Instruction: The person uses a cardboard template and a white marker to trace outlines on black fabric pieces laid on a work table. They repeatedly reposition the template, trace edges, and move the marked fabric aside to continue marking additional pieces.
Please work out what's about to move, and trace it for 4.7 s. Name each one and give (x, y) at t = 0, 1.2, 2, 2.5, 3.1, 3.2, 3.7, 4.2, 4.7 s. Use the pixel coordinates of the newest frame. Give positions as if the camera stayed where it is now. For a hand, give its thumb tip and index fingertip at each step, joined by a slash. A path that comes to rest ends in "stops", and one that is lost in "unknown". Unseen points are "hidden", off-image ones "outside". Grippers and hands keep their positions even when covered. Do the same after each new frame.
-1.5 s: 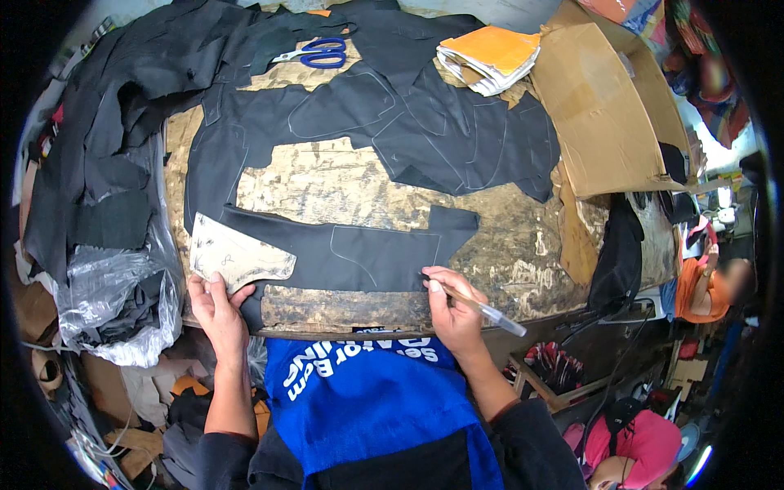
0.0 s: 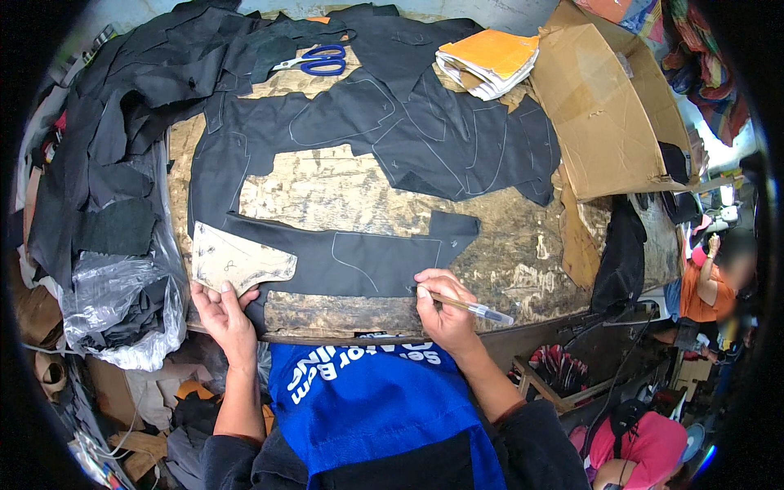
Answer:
cream curved cardboard template: (236, 261) (324, 273) (318, 242) (318, 239) (321, 234) (320, 234) (320, 232) (308, 229) (306, 234)
white marker pen with clear cap: (466, 306) (393, 308) (402, 279) (396, 244) (416, 235) (414, 235) (409, 239) (317, 202) (311, 168)
left hand: (224, 284)/(198, 266) (306, 252)/(295, 229) (351, 276)/(348, 244) (355, 276)/(350, 239) (354, 269)/(353, 234) (354, 270)/(353, 235) (365, 276)/(350, 239) (389, 289)/(372, 249) (389, 287)/(373, 244)
right hand: (418, 291)/(421, 290) (370, 286)/(375, 275) (369, 258)/(377, 240) (360, 226)/(379, 207) (376, 231)/(380, 206) (375, 235)/(382, 207) (373, 229)/(375, 204) (289, 242)/(294, 240) (285, 197)/(290, 195)

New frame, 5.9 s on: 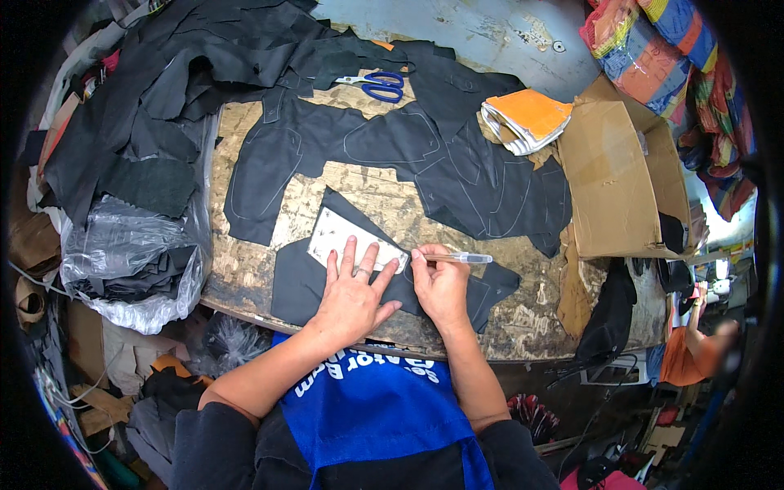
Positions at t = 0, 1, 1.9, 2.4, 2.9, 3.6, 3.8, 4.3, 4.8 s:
cream curved cardboard template: (349, 244) (361, 248) (359, 253) (358, 252) (360, 252) (334, 263) (324, 278) (317, 285) (287, 302)
white marker pen with clear cap: (451, 257) (352, 261) (395, 271) (400, 270) (437, 245) (415, 253) (399, 256) (399, 259) (393, 269)
left hand: (396, 306)/(394, 262) (342, 193)/(354, 194) (347, 229)/(354, 200) (352, 256)/(357, 205) (349, 271)/(365, 245) (337, 333)/(337, 303) (332, 306)/(309, 257) (320, 317)/(290, 244) (286, 332)/(285, 264)
right hand: (414, 251)/(416, 254) (324, 265)/(325, 256) (350, 281)/(352, 277) (367, 275)/(370, 272) (406, 262)/(410, 264) (368, 249)/(367, 247) (350, 263)/(349, 263) (350, 264)/(348, 263) (344, 267)/(346, 266)

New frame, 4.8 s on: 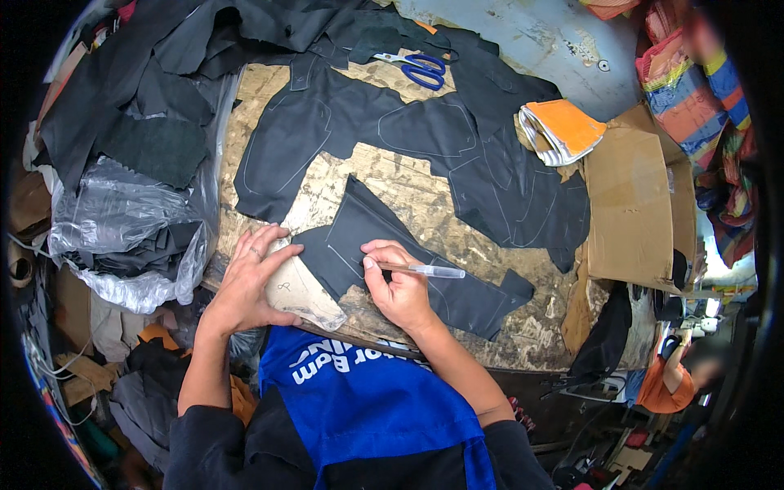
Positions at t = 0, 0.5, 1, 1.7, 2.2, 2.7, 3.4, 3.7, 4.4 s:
cream curved cardboard template: (298, 290) (312, 300) (453, 300) (584, 322) stops
white marker pen with clear cap: (416, 268) (424, 299) (518, 360) (591, 397) hidden hidden (528, 226) (533, 222) (467, 245)
long black fabric strip: (410, 267) (410, 267) (410, 267) (410, 267) (410, 267) (410, 267) (418, 262) (413, 280) (430, 277)
large black fabric piece with traced outlines: (425, 129) (425, 129) (425, 129) (425, 129) (425, 129) (425, 129) (425, 129) (425, 129) (405, 152)
left hand: (292, 321)/(299, 249) (310, 330)/(306, 252) (356, 313)/(344, 246) (317, 272)/(293, 208) (332, 274)/(311, 213) (332, 263)/(311, 205) (467, 254)/(470, 197) (450, 260)/(442, 197) (401, 183)/(396, 154)
right hand: (364, 260)/(366, 259) (368, 278)/(366, 257) (485, 322)/(491, 310) (609, 363)/(611, 346) unknown

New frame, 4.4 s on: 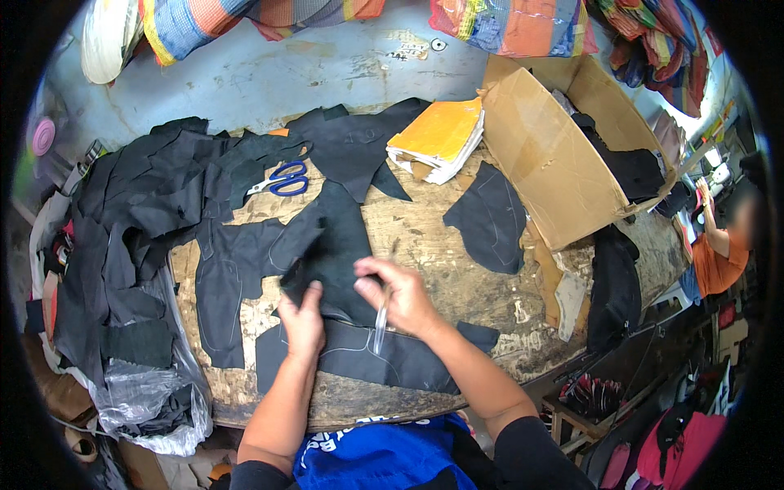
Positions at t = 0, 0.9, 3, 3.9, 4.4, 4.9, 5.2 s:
white marker pen with clear cap: (382, 316) (477, 246) (503, 243) (450, 263) (481, 256) (490, 235) (518, 224)
large black fabric piece with traced outlines: (321, 251) (224, 263) (244, 253) (252, 254) (271, 257) (281, 254) (340, 204)
small black fabric piece with traced outlines: (490, 220) (485, 211) (383, 228) stops
brown irregular cardboard template: hidden hidden (484, 208) (484, 208) (484, 208) (484, 208) (494, 225)
left hand: (317, 288)/(302, 266) (176, 288)/(185, 281) (201, 272)/(209, 260) (213, 266)/(222, 254) (222, 266)/(229, 254) (239, 261)/(248, 250) (338, 223)/(340, 214)
right hand: (360, 288)/(362, 268) (463, 238)/(482, 220) (493, 243)/(510, 228) (458, 250)/(474, 240) (491, 240)/(493, 229) (473, 237)/(493, 218) (508, 225)/(517, 216)

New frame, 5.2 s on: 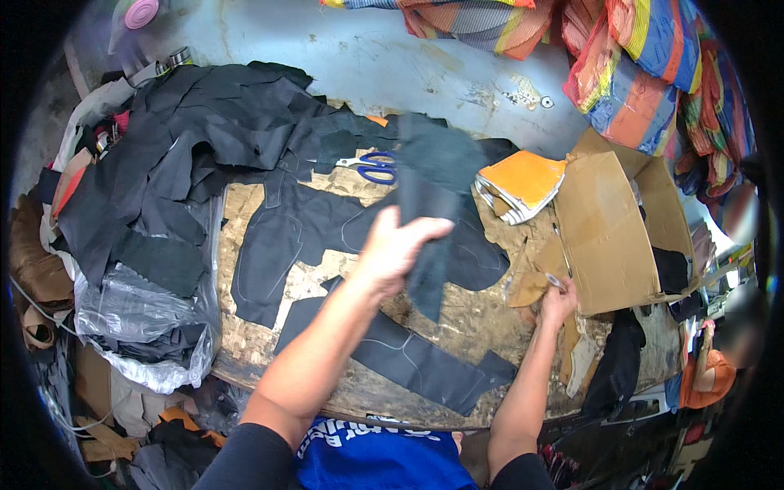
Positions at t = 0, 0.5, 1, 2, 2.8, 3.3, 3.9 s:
white marker pen with clear cap: (556, 283) (563, 291) (576, 301) (560, 294) (509, 282) (535, 261) (549, 290)
large black fabric piece with traced outlines: (423, 208) (412, 257) (407, 260) (407, 183) (375, 277) (327, 259) (360, 248)
brown irregular cardboard template: (537, 277) (569, 269) (588, 288) (539, 272) (488, 258) (470, 234) (470, 234)
left hand: (444, 225)/(440, 217) (483, 327)/(475, 275) (332, 236)/(279, 208) (433, 2)/(435, 13) (231, 271)/(234, 253) (134, 241)/(138, 223) (123, 201)/(134, 176)
right hand: (548, 281)/(557, 276) (574, 286)/(583, 280) (590, 294)/(603, 287) (560, 286)/(565, 283) (499, 279)/(520, 267) (539, 242)/(546, 240) (532, 275)/(541, 271)

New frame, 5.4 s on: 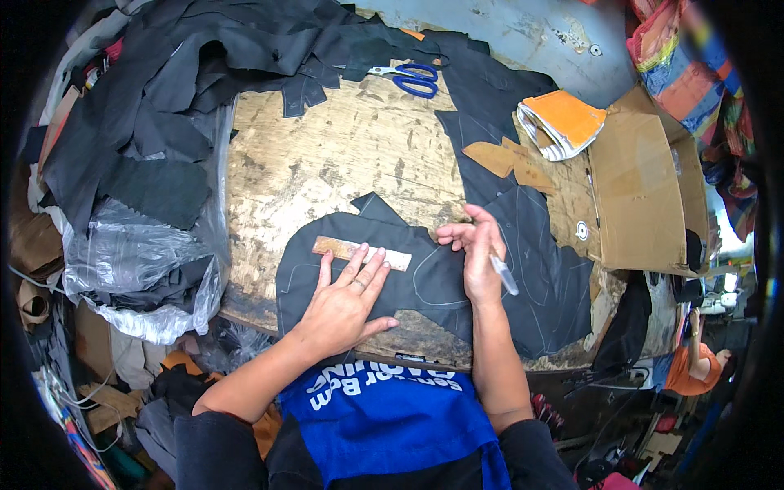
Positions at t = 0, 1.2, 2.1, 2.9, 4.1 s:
white marker pen with clear cap: (497, 263) (381, 193) (433, 214) (483, 233) (366, 242)
narrow rectangular cardboard template: (361, 254) (368, 236) (372, 235) (368, 236) (378, 238)
left hand: (393, 325)/(384, 266) (411, 312)/(404, 263) (408, 314)/(406, 254) (403, 292)/(414, 248) (443, 188)/(413, 210)
right hand: (478, 221)/(460, 210) (335, 218)/(340, 220) (395, 221)/(401, 221) (438, 225)/(441, 228) (341, 236)/(344, 235)

